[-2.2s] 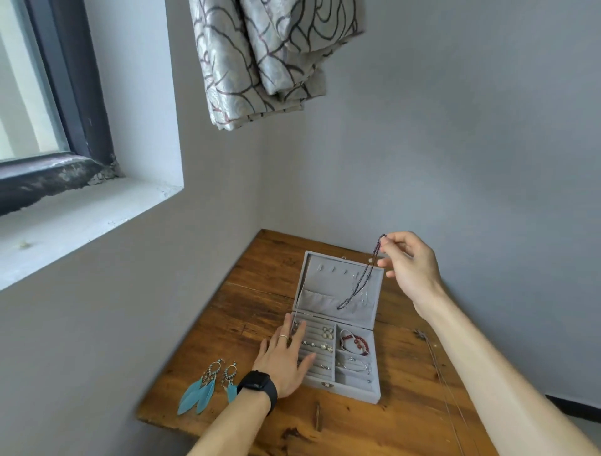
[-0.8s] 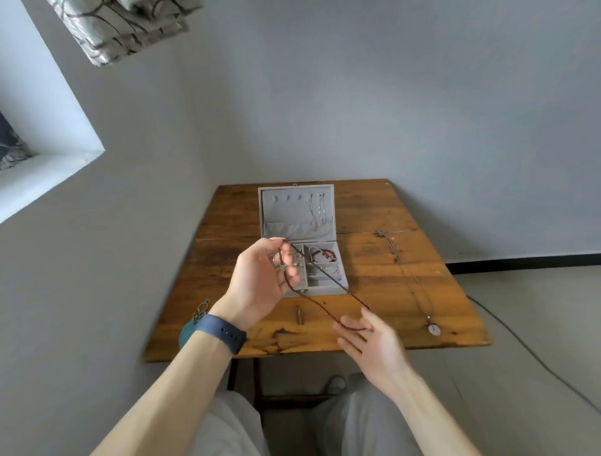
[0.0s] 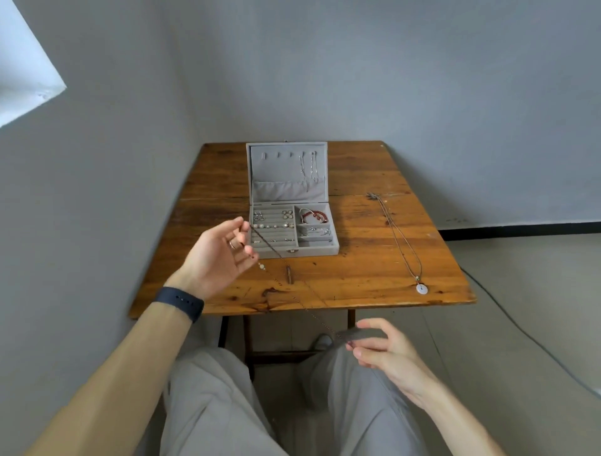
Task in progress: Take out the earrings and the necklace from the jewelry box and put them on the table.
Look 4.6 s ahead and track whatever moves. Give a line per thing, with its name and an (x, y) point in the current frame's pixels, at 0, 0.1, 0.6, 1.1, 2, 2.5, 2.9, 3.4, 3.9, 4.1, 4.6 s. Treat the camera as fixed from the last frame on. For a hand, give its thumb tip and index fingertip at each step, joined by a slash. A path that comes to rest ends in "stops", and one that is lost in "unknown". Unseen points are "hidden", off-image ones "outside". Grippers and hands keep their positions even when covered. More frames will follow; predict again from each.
dark red cord necklace: (296, 273) (303, 280) (316, 292) (330, 289) (395, 251) (410, 260) (403, 263) (410, 253) (406, 231) stops
left hand: (246, 221)/(249, 228) (255, 230)/(261, 240) (289, 244)/(292, 250) (287, 232)/(289, 241) (388, 190)/(382, 194) (408, 201)/(404, 203) (396, 204)/(396, 207) (392, 198)/(395, 200) (356, 231)/(357, 224) (327, 235)/(329, 223) (266, 174)/(269, 154)
right hand: (354, 353)/(355, 326) (361, 353)/(361, 332) (369, 352)/(370, 338) (394, 341)/(399, 334) (442, 311)/(443, 307) (438, 296)/(439, 296) (436, 294)/(435, 298) (435, 299)/(438, 295) (398, 266)/(393, 258) (364, 240)/(358, 230) (314, 177)/(313, 169)

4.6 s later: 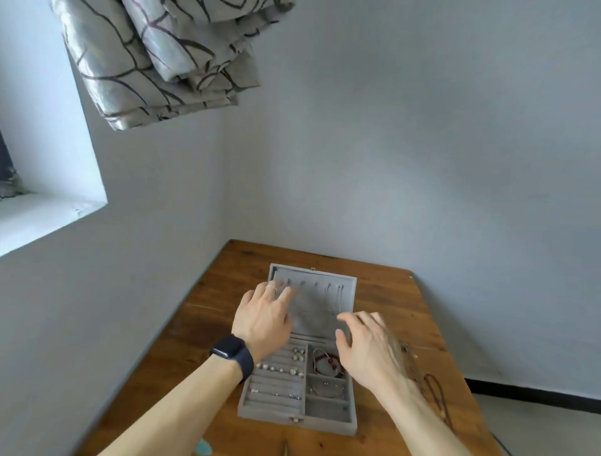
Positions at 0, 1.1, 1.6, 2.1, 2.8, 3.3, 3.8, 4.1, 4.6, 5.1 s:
thin silver necklace with antler-shaped pendant: (328, 298) (333, 292) (356, 247) (365, 364) outside outside outside outside outside outside
left hand: (285, 311)/(292, 286) (288, 281)/(295, 260) (320, 257)/(324, 234) (379, 343)/(371, 349) outside outside outside outside outside outside
right hand: (339, 327)/(338, 313) (336, 274)/(338, 277) (366, 220)/(367, 224) (370, 321)/(373, 331) outside outside outside outside outside outside

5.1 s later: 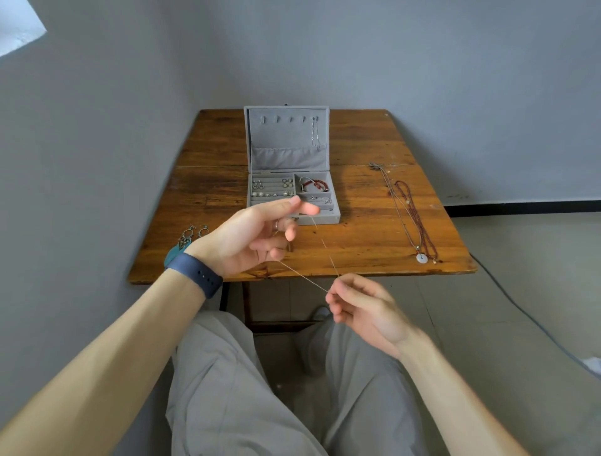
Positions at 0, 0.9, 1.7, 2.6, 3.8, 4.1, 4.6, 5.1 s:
thin silver necklace with antler-shaped pendant: (319, 259) (310, 239) (335, 239) (448, 189) (464, 182) (458, 188) (478, 177) (412, 184)
left hand: (298, 200)/(318, 212) (305, 186)/(312, 203) (316, 179)/(324, 193) (395, 195)/(389, 197) (389, 204)/(388, 200) (387, 213)/(386, 203) (385, 206)/(386, 198) (385, 205)/(385, 198)
right hand: (334, 289)/(330, 290) (311, 240)/(292, 244) (320, 270)/(307, 254) (412, 258)/(412, 251) (417, 273)/(411, 259) (404, 281)/(403, 260) (400, 286)/(400, 263) (403, 282)/(400, 265)

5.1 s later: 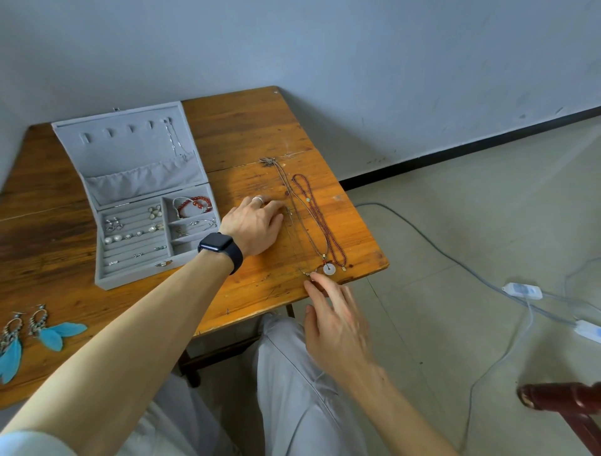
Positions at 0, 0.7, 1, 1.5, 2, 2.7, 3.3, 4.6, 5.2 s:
thin silver necklace with round pendant: (175, 138) (175, 138) (175, 138) (175, 138) (173, 139) (109, 39) (68, 171) (95, 315) (125, 291)
left hand: (281, 213)/(281, 201) (220, 246)/(221, 224) (161, 226)/(164, 205) (109, 130)/(99, 96) (111, 142)/(106, 110) (94, 57)/(85, 28) (38, 107)/(38, 136) outside/(33, 231) (13, 190)/(42, 195)
right hand: (312, 307)/(307, 284) (277, 239)/(271, 225) (216, 198)/(209, 184) (174, 134)/(174, 119) (169, 121)/(166, 120) outside (12, 85)/(1, 76) (136, 309)/(127, 318) (183, 347)/(165, 348)

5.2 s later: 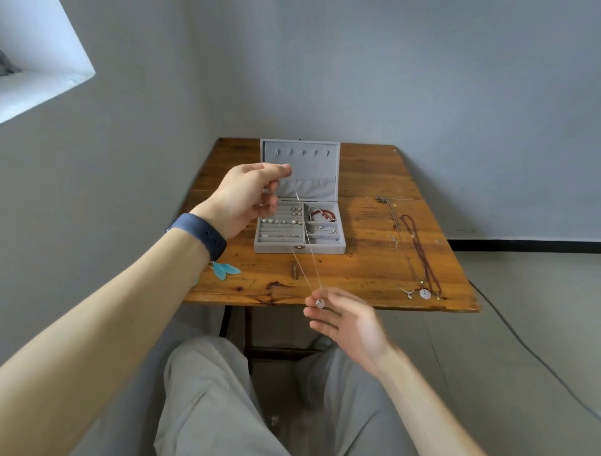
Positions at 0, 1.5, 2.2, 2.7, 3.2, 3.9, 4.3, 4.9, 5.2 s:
thin silver necklace with round pendant: (305, 244) (401, 264) (458, 264) (454, 264) (442, 259) (439, 259) (438, 259) (437, 253) (437, 253)
left hand: (289, 168)/(292, 175) (391, 206)/(382, 209) (457, 209)/(451, 211) (444, 209)/(439, 212) (436, 213)/(428, 216) (432, 215)/(424, 216) (430, 214)/(425, 216) (418, 212)/(417, 211) (405, 232)/(401, 218)
right hand: (325, 296)/(312, 292) (414, 324)/(414, 311) (470, 311)/(474, 306) (471, 304)/(474, 303) (461, 299)/(465, 297) (455, 298)/(457, 294) (458, 297)/(459, 294) (471, 299)/(473, 288) (468, 271)/(462, 261)

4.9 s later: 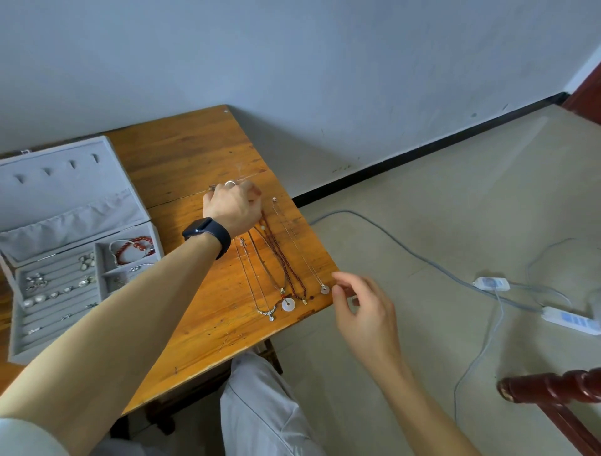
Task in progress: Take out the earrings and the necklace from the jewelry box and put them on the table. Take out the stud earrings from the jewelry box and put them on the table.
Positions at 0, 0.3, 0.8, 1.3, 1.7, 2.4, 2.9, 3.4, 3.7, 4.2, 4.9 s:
small silver earring: (41, 280) (41, 280) (41, 280) (36, 276) (31, 273) (33, 266) (152, 332) (142, 346) (121, 354) (60, 387) (56, 372)
small silver earring: (32, 282) (32, 282) (32, 282) (32, 282) (32, 282) hidden hidden (33, 272) outside (38, 381) (44, 370)
left hand: (257, 197)/(258, 193) (241, 238)/(235, 217) (120, 313)/(116, 281) (4, 292)/(6, 270) outside/(1, 261) (10, 269)/(13, 273) (24, 276)/(28, 273) (20, 267)/(26, 270) outside (21, 368)/(28, 373) (27, 358)/(31, 364)
right hand: (336, 291)/(334, 277) (319, 267)/(312, 252) (183, 297)/(172, 281) (47, 279)/(43, 267) (26, 267)/(47, 265) (30, 255)/(33, 262) (150, 332)/(148, 330) (143, 340)/(137, 342) (121, 350)/(116, 354) (49, 372)/(59, 380) (51, 352)/(70, 352)

